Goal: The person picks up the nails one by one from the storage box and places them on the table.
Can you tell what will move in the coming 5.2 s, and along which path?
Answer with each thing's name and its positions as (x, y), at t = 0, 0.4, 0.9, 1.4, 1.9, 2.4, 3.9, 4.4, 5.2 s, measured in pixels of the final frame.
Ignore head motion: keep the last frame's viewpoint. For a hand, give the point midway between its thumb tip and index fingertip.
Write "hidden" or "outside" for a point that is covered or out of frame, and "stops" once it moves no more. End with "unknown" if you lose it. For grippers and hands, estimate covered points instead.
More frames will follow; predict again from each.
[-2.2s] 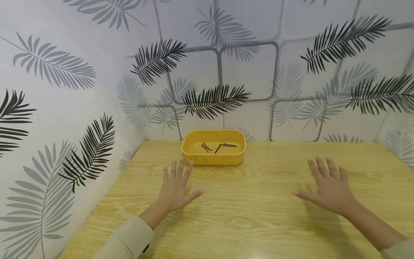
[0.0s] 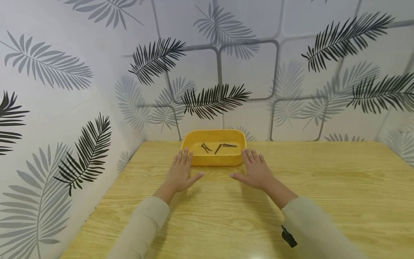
yellow plastic storage box: (214, 147) (214, 147) (214, 147) (214, 147) (215, 148) (217, 149) (225, 152) hidden hidden

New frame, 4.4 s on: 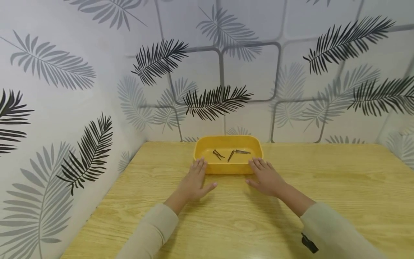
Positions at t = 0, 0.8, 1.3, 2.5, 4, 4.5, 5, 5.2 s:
yellow plastic storage box: hidden hidden (234, 157) (238, 159) (242, 162) (244, 163) stops

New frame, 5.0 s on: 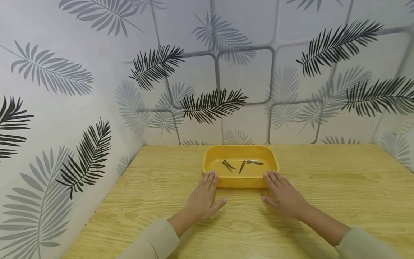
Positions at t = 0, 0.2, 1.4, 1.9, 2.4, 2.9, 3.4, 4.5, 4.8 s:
yellow plastic storage box: (241, 166) (241, 166) (243, 170) (244, 171) (244, 172) (244, 175) (244, 176) (244, 180) (244, 181)
right hand: (259, 181) (260, 182) (262, 186) (263, 188) (263, 191) (264, 193) unknown

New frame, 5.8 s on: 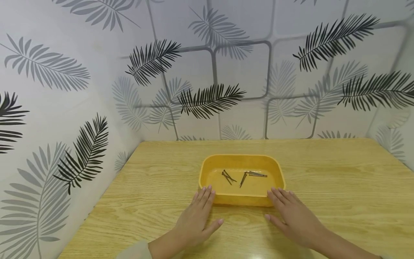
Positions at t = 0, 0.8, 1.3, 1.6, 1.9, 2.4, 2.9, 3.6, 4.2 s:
dark metal nail: (257, 173) (257, 173) (257, 173) (253, 171) (251, 171) (252, 170) (258, 157) (290, 162) (293, 170)
left hand: (219, 198) (219, 176) stops
right hand: (262, 196) (253, 171) (255, 172) (256, 170) (255, 171) (255, 171) (260, 161) (288, 163) (290, 170)

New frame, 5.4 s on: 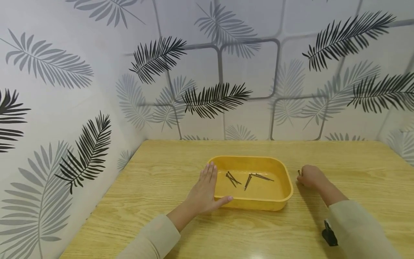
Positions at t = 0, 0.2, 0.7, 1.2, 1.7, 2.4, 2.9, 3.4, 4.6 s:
dark metal nail: (265, 177) (265, 177) (265, 177) (265, 177) (265, 177) (265, 177) (259, 174) hidden (259, 167)
right hand: (297, 175) (296, 176) (296, 176) (292, 165) (276, 157) (259, 167) (260, 171) unknown

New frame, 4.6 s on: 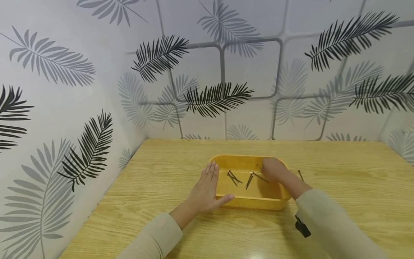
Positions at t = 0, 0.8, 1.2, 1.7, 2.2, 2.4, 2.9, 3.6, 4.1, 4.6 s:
dark metal nail: (260, 166) (272, 158) (281, 157) (293, 161) (302, 163) (305, 165) (308, 169) (312, 173) (311, 173) (315, 181)
right hand: (261, 167) (271, 160) (280, 159) (291, 162) (299, 165) (301, 167) (304, 171) (308, 175) (308, 174) (303, 168)

